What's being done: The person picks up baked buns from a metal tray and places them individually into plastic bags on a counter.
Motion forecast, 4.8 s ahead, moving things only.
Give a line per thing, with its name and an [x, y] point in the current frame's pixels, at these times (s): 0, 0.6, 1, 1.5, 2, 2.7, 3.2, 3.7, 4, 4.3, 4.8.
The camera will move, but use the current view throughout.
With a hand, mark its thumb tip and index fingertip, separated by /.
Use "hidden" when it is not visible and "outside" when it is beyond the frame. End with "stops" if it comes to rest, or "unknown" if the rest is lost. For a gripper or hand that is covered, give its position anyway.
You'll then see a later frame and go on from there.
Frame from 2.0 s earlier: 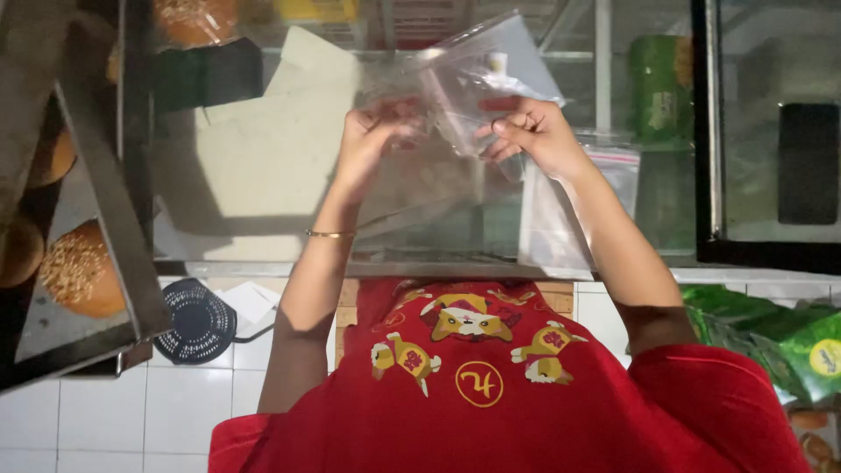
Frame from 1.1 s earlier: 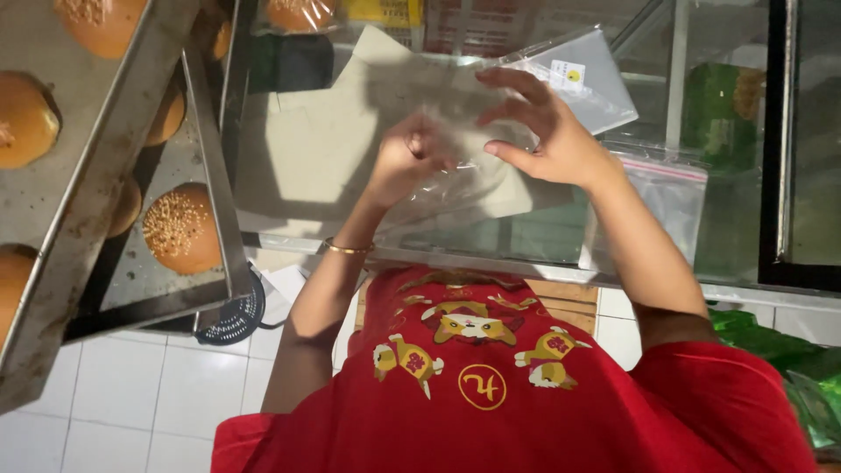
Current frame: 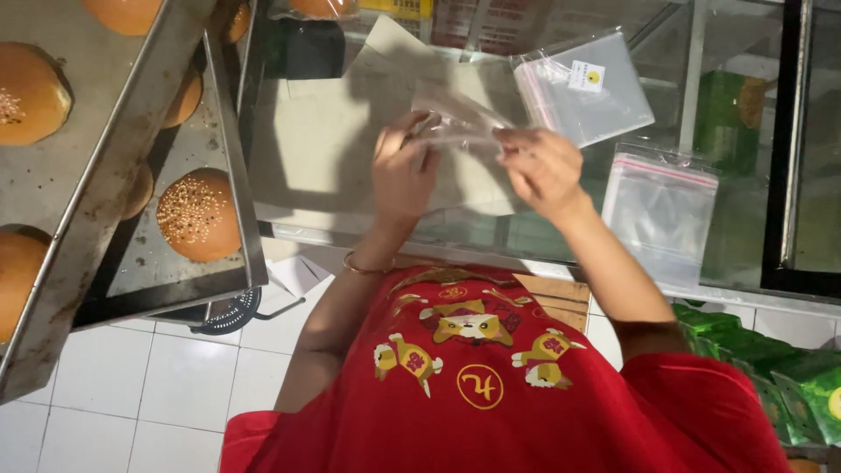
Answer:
clear plastic bag: [460, 129] [465, 157] [473, 164] [437, 167] [439, 168] [467, 170] [473, 167] [450, 115] [470, 101] [484, 104] [486, 119]
sesame-topped bun: [22, 93] [22, 93] [22, 93] [22, 93] [22, 93] [80, 64] [112, 3] outside [574, 95] [555, 135] [562, 134]
left hand: [438, 145]/[438, 122] [449, 182]/[459, 164] [467, 214]/[483, 195] [425, 206]/[427, 190] [398, 189]/[420, 169] [457, 220]/[470, 200] [449, 197]/[458, 170] [442, 140]/[435, 105] [463, 129]/[451, 91] [497, 149]/[492, 127] [515, 162]/[517, 113]
right hand: [503, 151]/[508, 154] [471, 201]/[458, 173] [462, 190]/[458, 131] [437, 214]/[430, 184] [280, 83]/[255, 55] [176, 124]/outside outside outside [641, 131]/[637, 52] [583, 169]/[632, 114] [555, 162]/[638, 126]

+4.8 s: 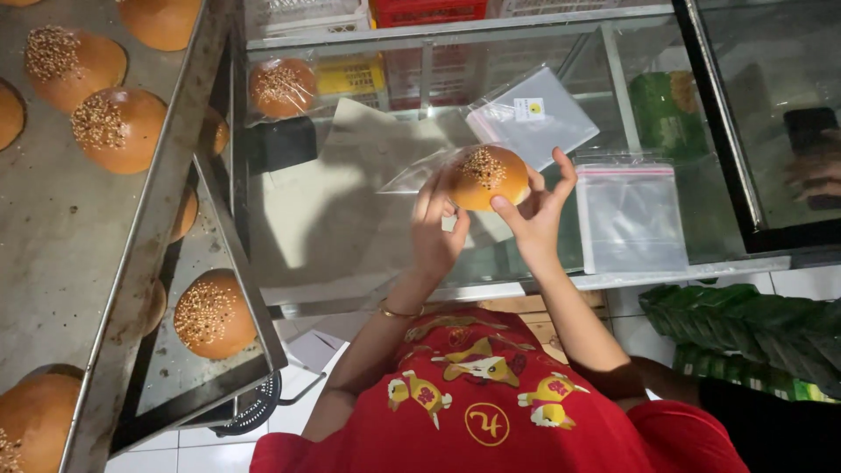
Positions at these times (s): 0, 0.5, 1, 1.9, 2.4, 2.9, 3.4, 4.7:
clear plastic bag: [423, 177] [422, 178] [420, 170] [423, 171] [431, 173] [454, 191] [473, 177] [445, 187]
sesame-topped bun: [488, 179] [475, 170] [466, 165] [429, 168] [434, 170] [453, 192] [471, 187] [439, 186]
left hand: [461, 208]/[448, 167] [463, 203]/[449, 171] [457, 195]/[443, 160] [465, 204]/[462, 162] [448, 193]/[439, 156] [447, 207]/[440, 155] [468, 221]/[441, 132] [428, 156]/[432, 152]
right hand: [494, 200]/[556, 152] [471, 191]/[530, 147] [464, 189]/[511, 150] [458, 216]/[460, 183] [463, 224]/[475, 186] [484, 180]/[479, 164] [508, 139]/[504, 139] [465, 160]/[460, 154]

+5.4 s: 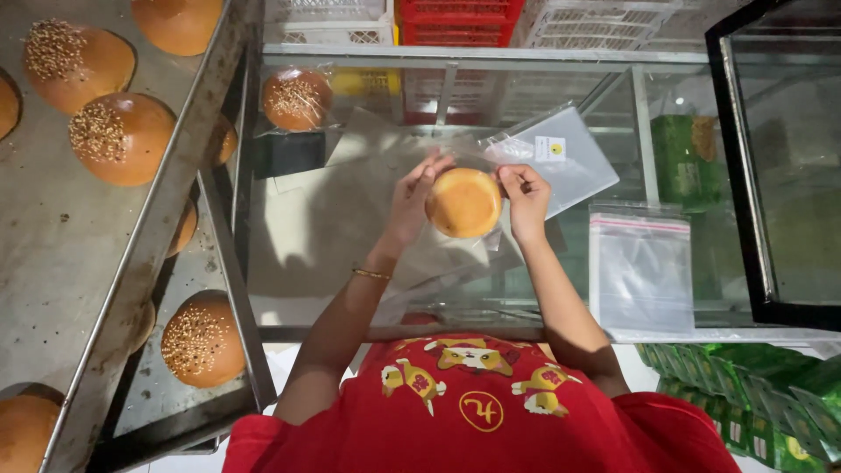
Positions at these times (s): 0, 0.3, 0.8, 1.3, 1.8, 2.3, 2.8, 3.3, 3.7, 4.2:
clear plastic bag: [465, 204] [469, 203] [478, 188] [484, 174] [485, 150] [496, 145] [485, 149] [451, 180] stops
sesame-topped bun: [464, 202] [467, 204] [478, 193] [484, 184] [485, 160] [495, 156] [487, 157] [451, 192] [451, 178] [452, 181]
left hand: [430, 168]/[446, 156] [445, 176]/[458, 167] [443, 183]/[446, 152] [445, 217]/[452, 211] [459, 198]/[456, 199] [468, 192]/[470, 195] [458, 203]/[455, 180] [429, 174]/[432, 151] [448, 189]/[436, 152] [450, 196]/[438, 157]
right hand: [506, 169]/[500, 172] [497, 173]/[493, 176] [523, 159]/[515, 167] [541, 150]/[533, 157] [551, 140]/[539, 146] [562, 139]/[551, 145] [554, 135]/[541, 143] [491, 151]/[480, 156] [473, 169]/[470, 149] [463, 176]/[467, 156]

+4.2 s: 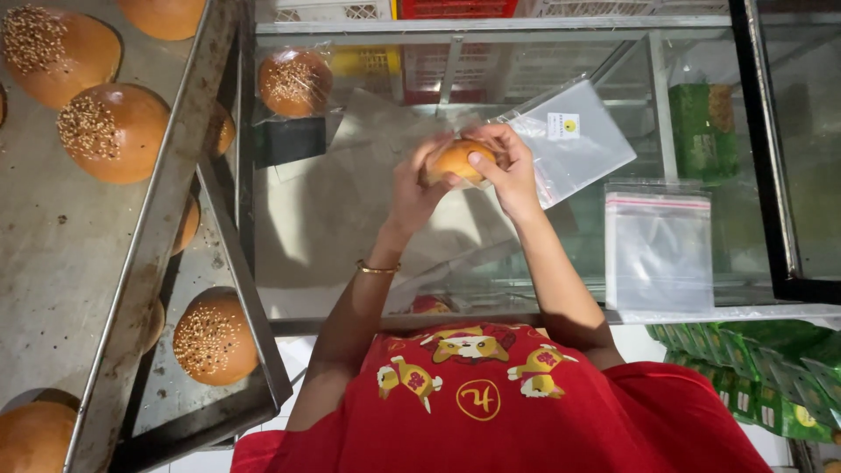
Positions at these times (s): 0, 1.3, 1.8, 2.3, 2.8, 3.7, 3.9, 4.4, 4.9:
clear plastic bag: [461, 158] [464, 181] [464, 185] [472, 218] [479, 227] [473, 217] [465, 206] [438, 177] [442, 183]
sesame-topped bun: [461, 162] [464, 182] [463, 189] [471, 226] [479, 236] [473, 223] [465, 207] [434, 180] [442, 179]
left hand: [459, 177]/[446, 137] [422, 145]/[443, 137] [419, 146]/[439, 136] [452, 173]/[456, 158] [467, 183]/[469, 171] [454, 169]/[463, 154] [437, 158]/[443, 141] [393, 138]/[392, 111] [396, 144]/[372, 121]
right hand: [472, 156]/[476, 135] [498, 140]/[493, 146] [509, 143]/[508, 159] [474, 172]/[477, 152] [471, 177]/[477, 165] [523, 135]/[513, 138] [561, 124]/[553, 126] [610, 117]/[593, 116] [468, 157]/[461, 146]

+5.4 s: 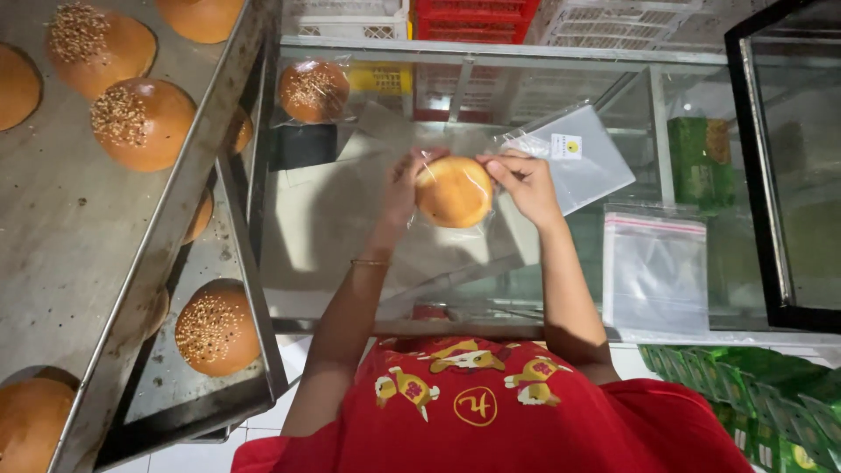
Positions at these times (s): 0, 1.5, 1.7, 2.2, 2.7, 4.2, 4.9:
clear plastic bag: [453, 194] [463, 207] [464, 204] [459, 203] [446, 148] [433, 154] [429, 186]
sesame-topped bun: [453, 192] [462, 203] [462, 200] [459, 199] [445, 147] [433, 154] [426, 186]
left hand: [419, 153]/[441, 153] [414, 172]/[421, 176] [411, 162]/[421, 175] [426, 166]/[414, 167] [414, 168]/[423, 154] [405, 149]/[403, 129] [400, 145]/[400, 146]
right hand: [489, 166]/[481, 158] [507, 173]/[505, 175] [508, 176]/[510, 175] [506, 170]/[509, 174] [494, 161]/[495, 157] [469, 175]/[485, 133] [473, 161]/[464, 158]

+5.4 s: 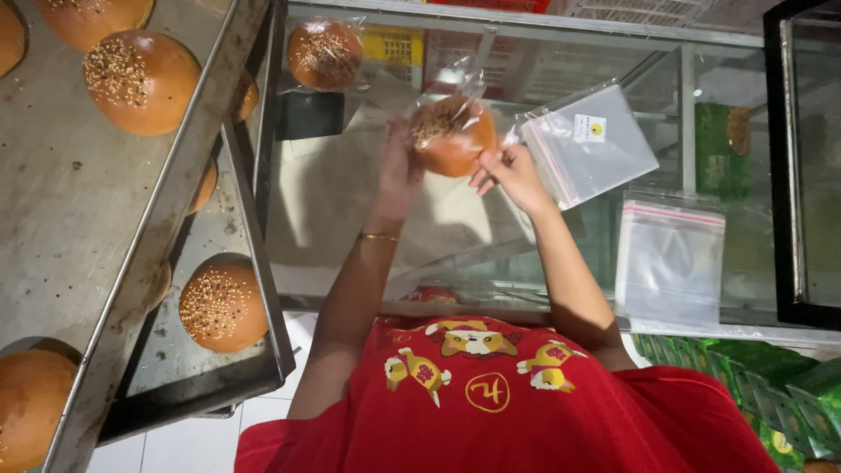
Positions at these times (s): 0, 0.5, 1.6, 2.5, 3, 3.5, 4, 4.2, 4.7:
clear plastic bag: [453, 129] [481, 166] [485, 176] [475, 187] [475, 167] [453, 154] [466, 167] [471, 176] [473, 189]
sesame-topped bun: [453, 135] [481, 168] [484, 177] [474, 188] [471, 166] [446, 154] [464, 168] [471, 176] [474, 188]
left hand: [397, 121]/[408, 117] [468, 154]/[475, 138] [465, 159]/[477, 134] [444, 132]/[477, 141] [435, 123]/[463, 128] [399, 126]/[425, 121] [418, 126]/[454, 131] [425, 134]/[458, 140] [437, 140]/[467, 144]
right hand: [484, 157]/[478, 160] [519, 139]/[524, 154] [525, 137]/[500, 135] [527, 148]/[526, 155] [548, 131]/[541, 134] [519, 153]/[513, 160] [513, 162]/[502, 140] [513, 159]/[501, 147] [512, 173]/[494, 163]

